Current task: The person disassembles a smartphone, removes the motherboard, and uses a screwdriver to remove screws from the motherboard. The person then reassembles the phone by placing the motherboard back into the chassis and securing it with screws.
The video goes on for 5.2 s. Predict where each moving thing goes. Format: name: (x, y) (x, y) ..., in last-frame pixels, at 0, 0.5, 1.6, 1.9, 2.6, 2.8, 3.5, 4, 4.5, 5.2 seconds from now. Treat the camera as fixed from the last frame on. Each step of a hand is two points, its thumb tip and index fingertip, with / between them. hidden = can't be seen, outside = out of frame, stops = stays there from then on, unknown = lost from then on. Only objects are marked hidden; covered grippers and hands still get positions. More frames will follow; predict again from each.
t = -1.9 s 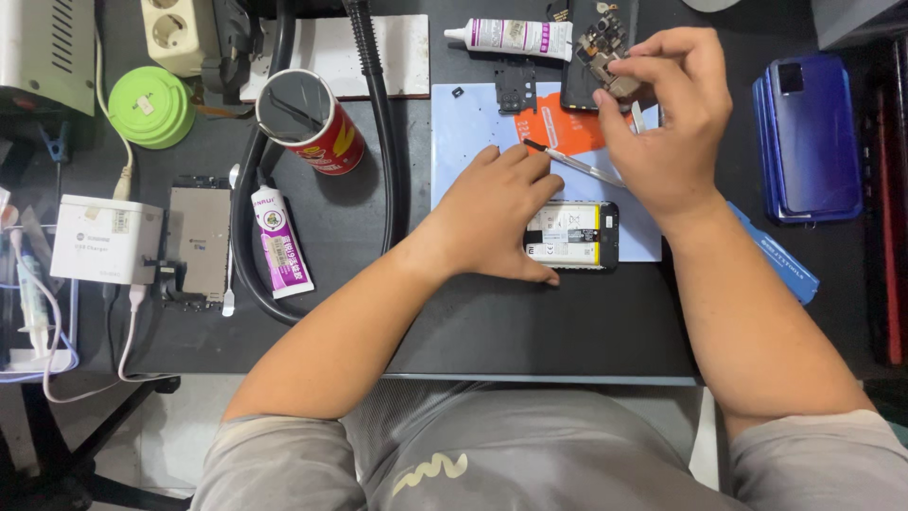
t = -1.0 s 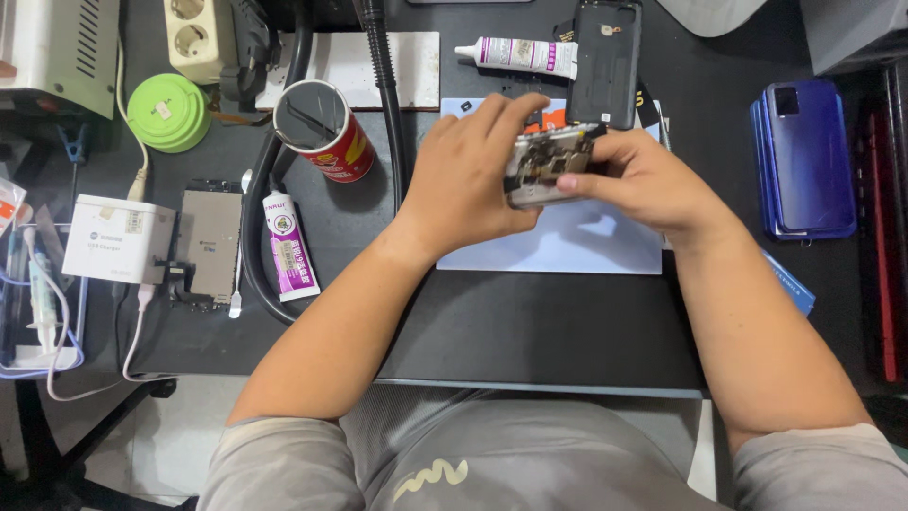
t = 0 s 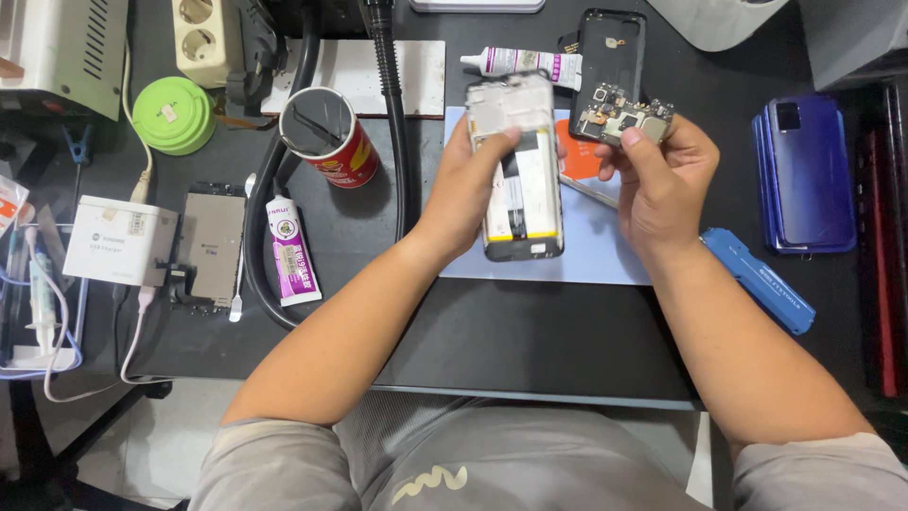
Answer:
open smartphone chassis with battery: (516, 168) (536, 178) (546, 183) (547, 178) (546, 179) (546, 182) (546, 193) (548, 195) (545, 197) (531, 166)
phone motherboard: (623, 116) (599, 100) (562, 127) (561, 126) (559, 128) (558, 132) (566, 138) (569, 144) (566, 144) (527, 110)
left hand: (513, 136)/(522, 113) (541, 151)/(539, 118) (551, 195)/(551, 122) (550, 195)/(549, 123) (548, 196)/(549, 124) (550, 194)/(546, 120) (532, 149)/(558, 146) (539, 151)/(561, 148) (534, 149)/(556, 155) (497, 127)/(525, 124)
right hand: (628, 127)/(624, 131) (618, 125)/(636, 90) (589, 141)/(595, 106) (590, 138)/(593, 102) (591, 140)/(592, 107) (586, 141)/(590, 104) (578, 151)/(589, 114) (565, 161)/(576, 120) (572, 157)/(573, 144) (550, 172)/(592, 104)

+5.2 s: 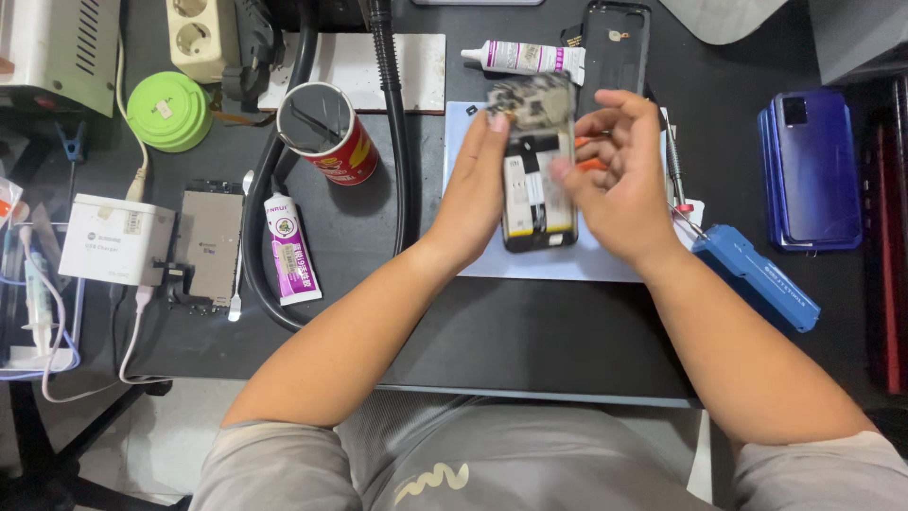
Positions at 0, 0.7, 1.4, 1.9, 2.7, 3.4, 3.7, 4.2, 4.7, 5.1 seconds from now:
open smartphone chassis with battery: (535, 162) (530, 188) (514, 232) (518, 238) (513, 241) (527, 218) (521, 198) (546, 204) (550, 200) (553, 201)
phone motherboard: (531, 104) (552, 133) (565, 228) (561, 235) (558, 230) (560, 193) (536, 133) (558, 143) (561, 161) hidden
black plastic motherboard cover: (528, 104) (528, 104) (528, 104) (533, 95) (597, 150) (633, 143) (633, 123) (613, 125) (592, 144) (578, 148)
left hand: (500, 121)/(529, 117) (521, 131)/(536, 123) (554, 264)/(563, 181) (546, 274)/(560, 198) (568, 182)/(553, 131) (560, 238)/(545, 176) (528, 132)/(545, 136) (535, 138)/(564, 129) (535, 141)/(571, 136) (534, 141)/(571, 136)
right hand: (554, 168)/(598, 96) (561, 166)/(615, 115) (550, 159)/(557, 125) (548, 92)/(543, 77) (577, 184)/(608, 113) (632, 142)/(670, 120) (644, 135)/(678, 107) (627, 144)/(653, 111) (621, 159)/(636, 128) (602, 163)/(615, 137)

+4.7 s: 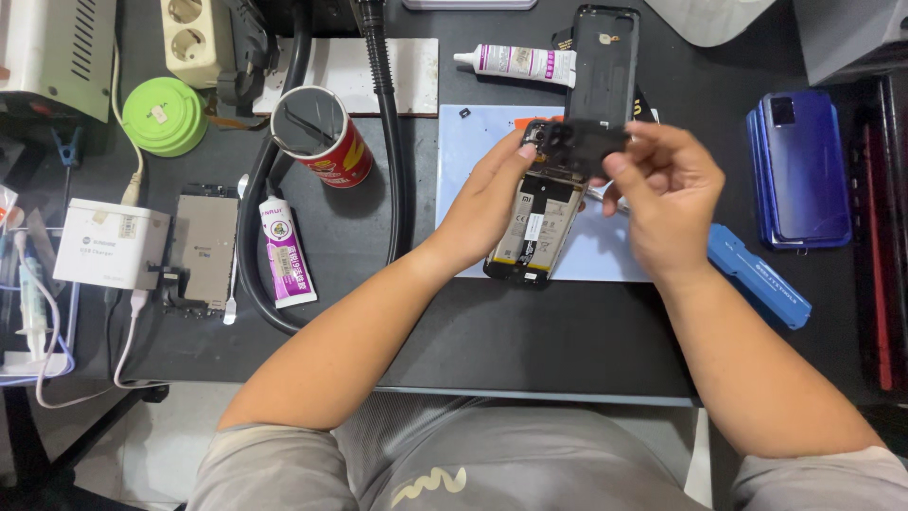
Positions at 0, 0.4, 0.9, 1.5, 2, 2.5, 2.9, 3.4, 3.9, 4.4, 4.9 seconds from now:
open smartphone chassis with battery: (542, 204) (545, 205) (551, 209) (557, 219) (566, 249) (538, 244) (539, 240) (556, 232) (552, 241) (551, 238) (555, 234)
black plastic motherboard cover: (583, 148) (569, 152) (571, 157) (573, 161) (594, 193) (558, 186) (565, 180) (582, 173) (568, 180) (570, 184) (576, 176)
left hand: (527, 145)/(563, 139) (525, 145)/(563, 139) (537, 153)/(570, 154) (537, 152)/(539, 131) (775, 256)/(802, 188) (810, 276)/(834, 222) (798, 316)/(816, 272) (739, 303)/(737, 269) (530, 171)/(547, 180) (533, 178)/(548, 183) (537, 183)/(552, 163)
right hand: (613, 162)/(627, 131) (594, 166)/(607, 140) (584, 166)/(609, 149) (595, 168)/(569, 168) (615, 201)/(597, 192) (582, 191)/(562, 189) (588, 192)/(565, 185) (601, 178)/(579, 171) (590, 184)/(567, 171) (598, 193)/(575, 191) (601, 184)/(574, 168)

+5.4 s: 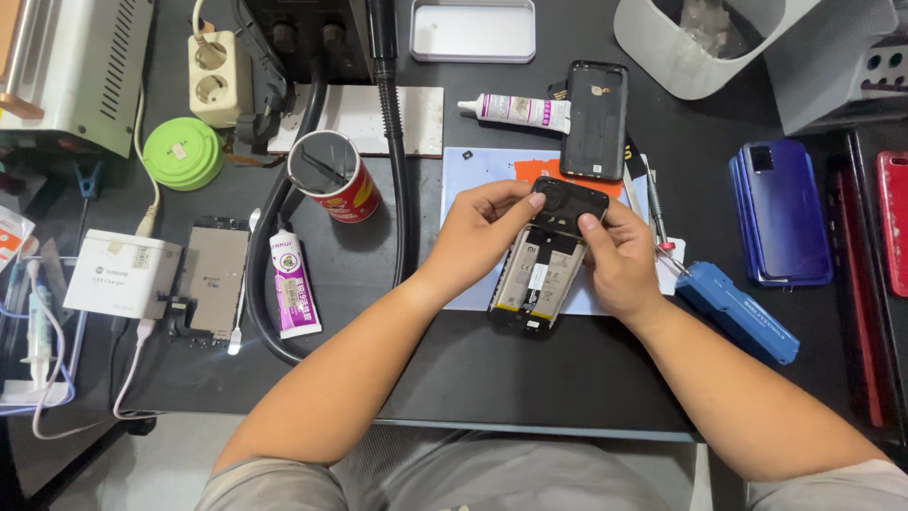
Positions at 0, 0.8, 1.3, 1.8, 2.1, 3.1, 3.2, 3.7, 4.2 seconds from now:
open smartphone chassis with battery: (548, 255) (532, 254) (529, 252) (560, 215) (559, 219) (532, 272) stops
black plastic motherboard cover: (569, 206) (555, 201) (554, 200) (598, 177) (597, 180) (579, 274) stops
silver craft knife: hidden hidden hidden hidden hidden (583, 223) (584, 223) (616, 189) (673, 166)
left hand: (538, 202)/(548, 201) (528, 191)/(540, 198) (529, 188)/(542, 194) (577, 248)/(573, 204) (571, 265)/(568, 206) (519, 309)/(551, 251) (520, 306)/(548, 253) (519, 311)/(549, 250) (470, 221)/(470, 197)
right hand: (586, 218)/(566, 208) (574, 225)/(552, 209) (568, 231)/(549, 210) (601, 213)/(591, 186) (597, 217)/(595, 190) (592, 226)/(600, 216) (590, 232)/(597, 222) (609, 192)/(617, 185) (658, 171)/(656, 154)

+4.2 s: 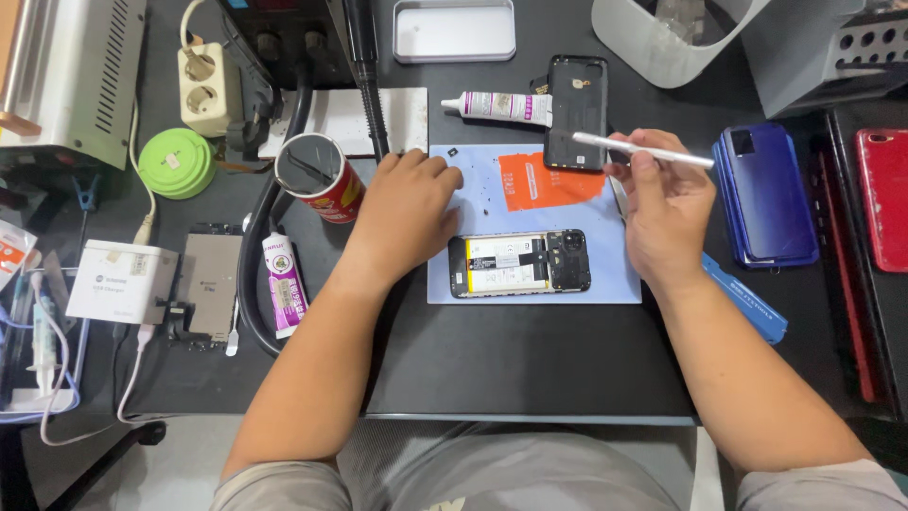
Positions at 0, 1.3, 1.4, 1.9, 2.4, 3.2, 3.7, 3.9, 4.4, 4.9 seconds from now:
silver craft knife: (643, 149) (599, 167) (565, 192) (538, 205) stops
precision screwdriver with red cap: hidden hidden hidden hidden (649, 156) (607, 177) (608, 174) (621, 167) (614, 168) (608, 172)
left hand: (453, 214)/(452, 190) (480, 200)/(476, 194) (479, 190)/(473, 187) (474, 186)/(467, 187) (491, 190)/(485, 188) (523, 218)/(516, 208) (506, 203)/(501, 196) (466, 182)/(463, 181) (484, 200)/(483, 183) (481, 195)/(479, 194)
right hand: (636, 156)/(633, 140) (591, 175)/(640, 140) (562, 195)/(584, 178) (595, 178)/(612, 169) (658, 148)/(642, 146) (585, 189)/(657, 153) (590, 188)/(661, 154) (600, 178)/(675, 146) (592, 179)/(666, 146) (589, 184)/(659, 151)

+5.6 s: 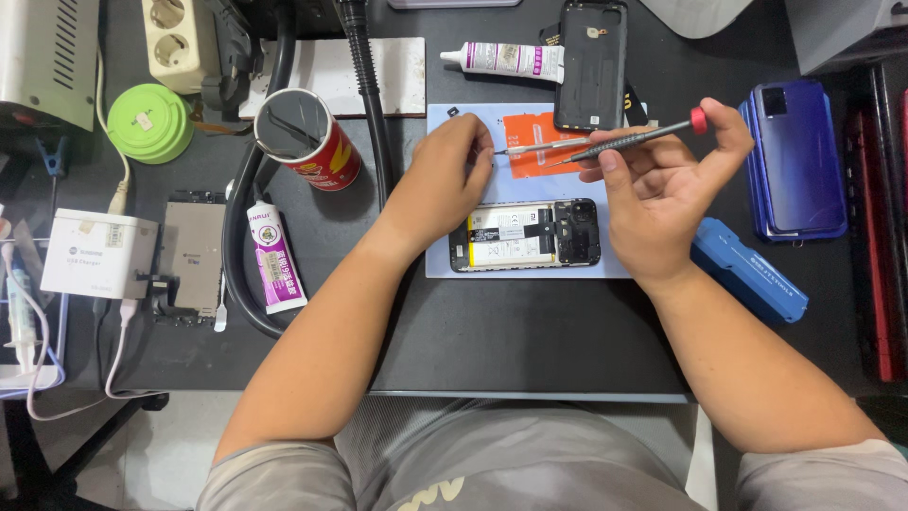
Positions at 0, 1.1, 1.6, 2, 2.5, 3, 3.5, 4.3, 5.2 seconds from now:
precision screwdriver with red cap: (634, 139) (584, 142) (586, 142) (590, 144) (621, 136) (613, 139) (610, 141) (610, 148) (687, 159)
left hand: (488, 155)/(481, 149) (523, 176)/(517, 169) (523, 179)/(514, 167) (517, 169)/(514, 162) (517, 180)/(505, 178) (528, 183)/(509, 160) (533, 184)/(510, 162) (526, 183)/(513, 167) (549, 290)/(568, 246)
right hand: (605, 155)/(690, 117) (570, 155)/(630, 107) (571, 155)/(634, 111) (572, 158)/(638, 114) (598, 151)/(674, 112) (591, 154)/(670, 111) (589, 155)/(666, 107) (589, 163)/(669, 124) (658, 178)/(751, 135)

